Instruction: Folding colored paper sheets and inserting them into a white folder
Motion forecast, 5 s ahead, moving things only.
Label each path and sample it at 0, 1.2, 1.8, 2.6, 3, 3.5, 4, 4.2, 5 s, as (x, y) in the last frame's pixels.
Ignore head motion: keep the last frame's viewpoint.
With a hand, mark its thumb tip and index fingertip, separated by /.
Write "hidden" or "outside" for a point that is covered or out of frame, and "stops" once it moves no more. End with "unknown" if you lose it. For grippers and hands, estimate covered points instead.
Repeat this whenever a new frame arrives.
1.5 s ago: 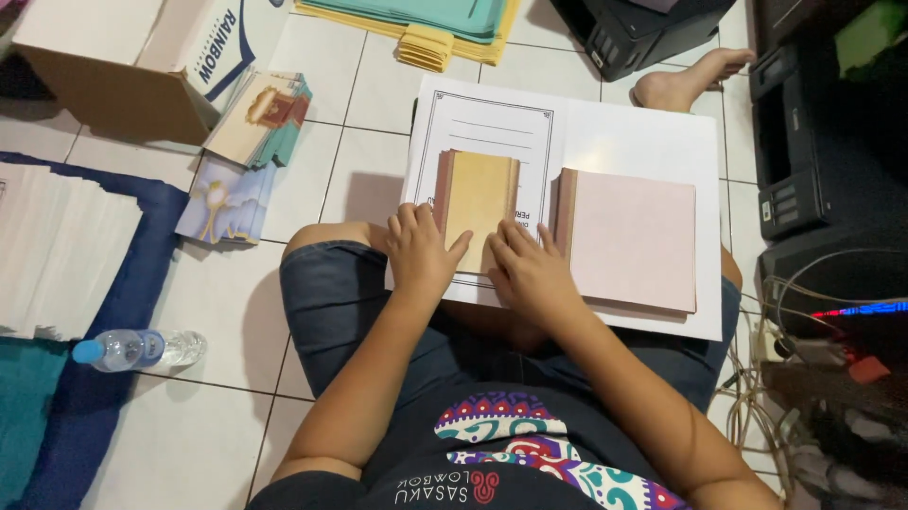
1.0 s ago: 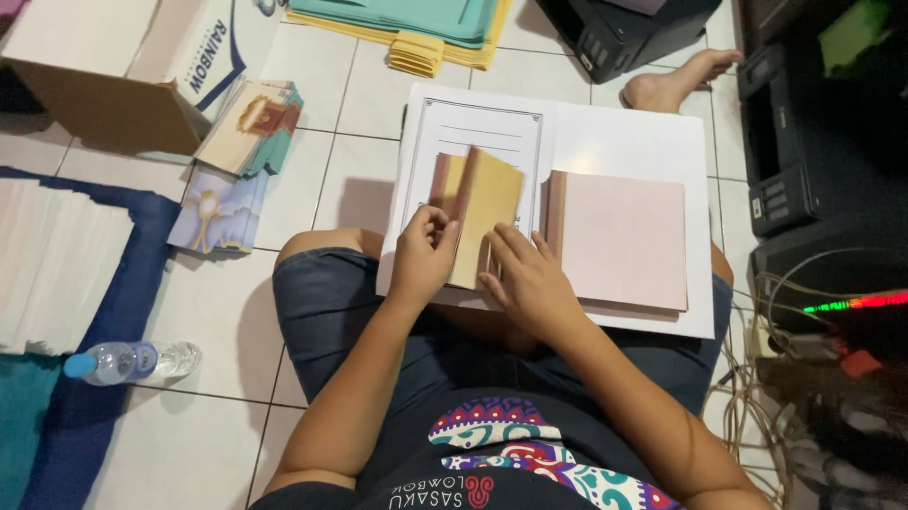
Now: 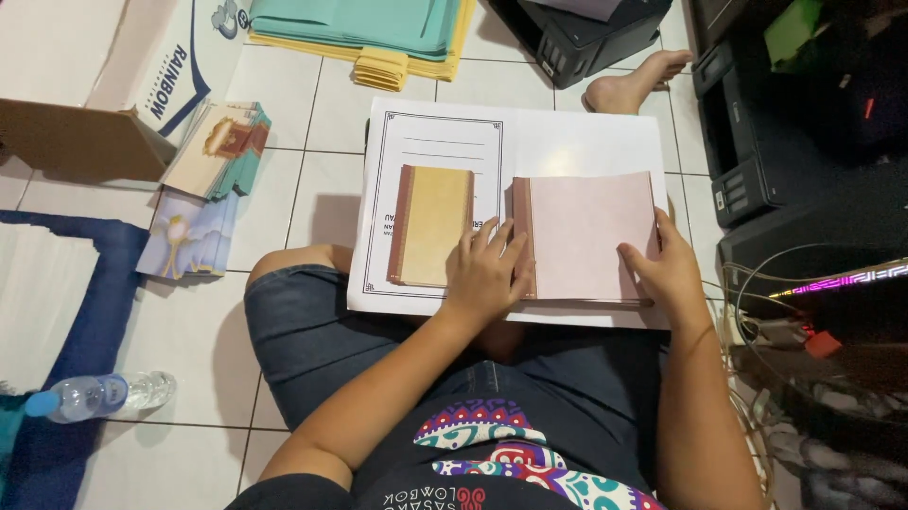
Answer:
left hand: (531, 263)/(525, 235) (550, 308)/(538, 231) (555, 304)/(539, 241) (551, 304)/(536, 243) (552, 303)/(535, 243) (549, 304)/(533, 244) (551, 305)/(533, 244) (552, 304)/(533, 244) (588, 231)/(600, 201)
right hand: (622, 247)/(657, 213) (599, 264)/(620, 235) (555, 233)/(564, 199) (554, 221)/(575, 188) (568, 245)/(579, 210) (581, 240)/(585, 209) (586, 220)/(592, 191) (598, 230)/(605, 200) (600, 234)/(608, 202)

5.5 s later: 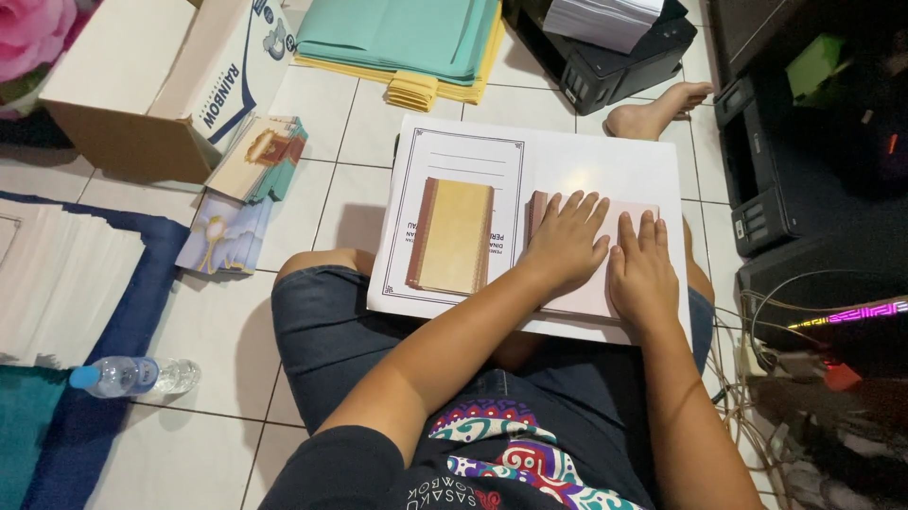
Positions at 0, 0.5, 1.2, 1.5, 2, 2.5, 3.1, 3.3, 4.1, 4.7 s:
left hand: (606, 237)/(604, 203) (606, 240)/(601, 202) (598, 227)/(597, 202) (605, 225)/(599, 206) (600, 222)/(602, 200) (598, 221)/(603, 201) (595, 220)/(602, 203) stops
right hand: (616, 248)/(625, 217) (617, 249)/(626, 218) (592, 327)/(593, 284) (595, 323)/(598, 282) (593, 326)/(598, 284) (614, 288)/(607, 247) (603, 241)/(605, 211) (603, 238)/(604, 210) (603, 264)/(603, 233) (601, 258)/(601, 229)

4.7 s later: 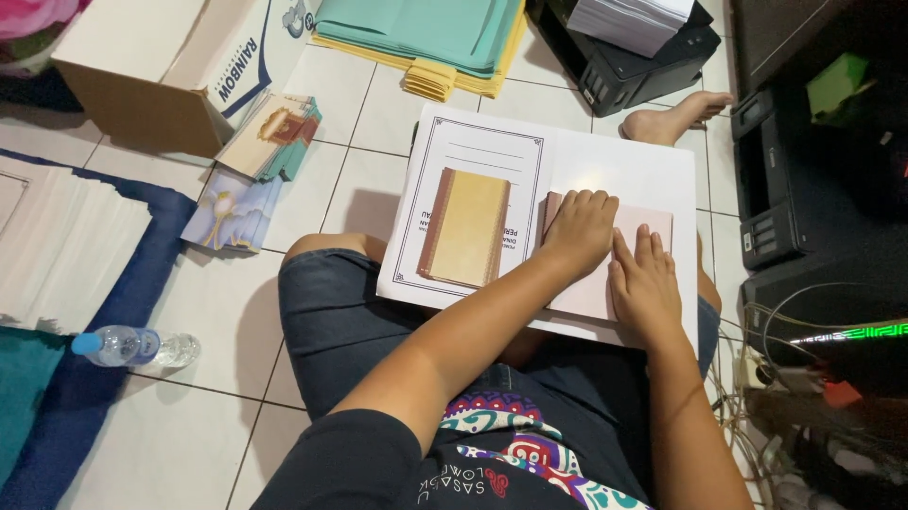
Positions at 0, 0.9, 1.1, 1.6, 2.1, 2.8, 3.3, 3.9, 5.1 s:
folded yellow sheet with brown edges and pink inside: (465, 228) (465, 228) (465, 228) (465, 228) (473, 224) (596, 226) (615, 252) (611, 256) (602, 260)
left hand: (606, 223)/(612, 207) (607, 276)/(619, 240) (594, 311)/(612, 272) (468, 229)/(442, 212) (454, 239)/(431, 225) (533, 252)/(532, 254) (578, 311)/(576, 249) (574, 319)/(580, 266) (575, 321)/(579, 270)
right hand: (614, 262)/(615, 233) (633, 257)/(635, 218) (630, 255)/(634, 217) (621, 243)/(637, 223) (478, 291)/(477, 251) (604, 287)/(598, 272) (654, 290)/(678, 266) (652, 292)/(681, 260) (616, 257)/(608, 219)

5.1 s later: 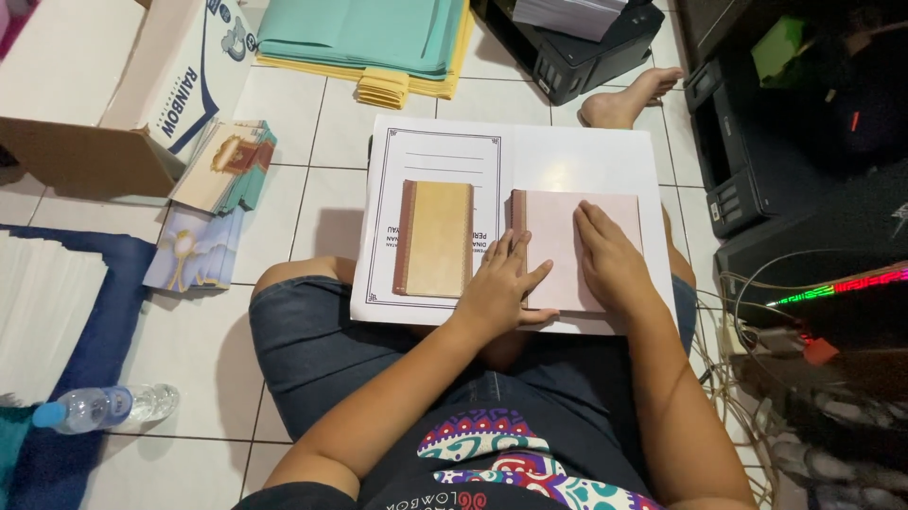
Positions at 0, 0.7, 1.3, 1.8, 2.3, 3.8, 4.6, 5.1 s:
left hand: (556, 315)/(553, 263) (558, 314)/(555, 262) (586, 293)/(558, 267) (584, 222)/(589, 193) (577, 208)/(582, 186) (568, 271)/(568, 233) (576, 267)/(571, 227) (566, 223)/(568, 194)
right hand: (588, 247)/(576, 209) (586, 224)/(574, 192) (599, 258)/(606, 224) (599, 258)/(607, 224) (587, 286)/(589, 251) (592, 249)/(604, 217) (599, 259)/(610, 224) (591, 254)/(603, 221)

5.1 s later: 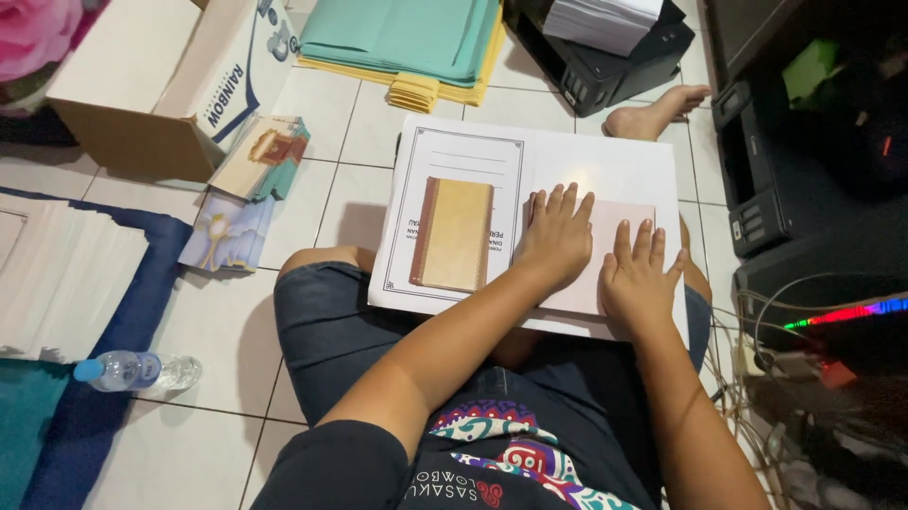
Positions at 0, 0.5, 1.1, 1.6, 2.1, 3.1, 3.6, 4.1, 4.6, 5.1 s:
folded yellow sheet with brown edges and pink inside: (453, 235) (453, 235) (453, 235) (453, 235) (459, 231) (567, 223) (608, 256) (596, 255) stops
left hand: (586, 225)/(589, 197) (587, 226)/(595, 197) (578, 231)/(593, 200) (505, 271)/(518, 254) (453, 245)/(417, 230) (511, 252)/(504, 259) (571, 312)/(567, 260) (568, 317)/(561, 259) (567, 315)/(555, 259) (566, 316)/(554, 261)
right hand: (610, 258)/(624, 226) (601, 246)/(601, 212) (600, 273)/(602, 239) (592, 262)/(599, 233) (460, 294)/(474, 259) (592, 260)/(595, 239) (655, 277)/(678, 248) (636, 277)/(666, 251) (623, 279)/(647, 253) (585, 267)/(587, 228)

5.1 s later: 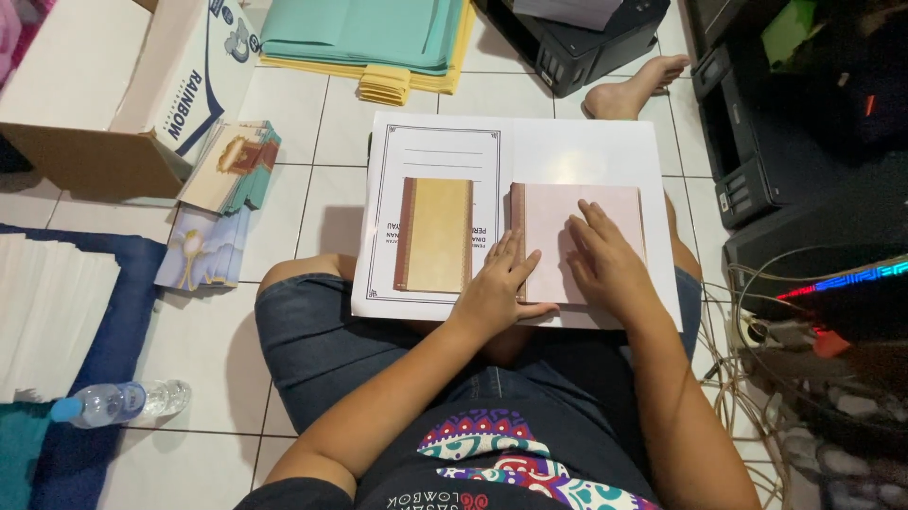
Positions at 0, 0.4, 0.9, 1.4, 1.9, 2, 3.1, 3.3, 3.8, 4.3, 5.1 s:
left hand: (556, 309)/(540, 253) (553, 310)/(538, 256) (556, 307)/(538, 254) (570, 299)/(537, 258) (564, 218)/(583, 190) (559, 218)/(577, 189) (555, 220)/(579, 191) (547, 216)/(572, 187) (549, 215)/(563, 185) (553, 218)/(574, 192) (504, 209)/(507, 193)
right hand: (571, 258)/(570, 218) (570, 226)/(577, 193) (569, 243)/(570, 209) (582, 273)/(581, 232) (583, 277)/(580, 233) (581, 276)/(579, 232) (580, 233)/(582, 200) (579, 253)/(581, 219) (589, 220)/(588, 193) (585, 251)/(590, 221) (570, 234)/(582, 207)

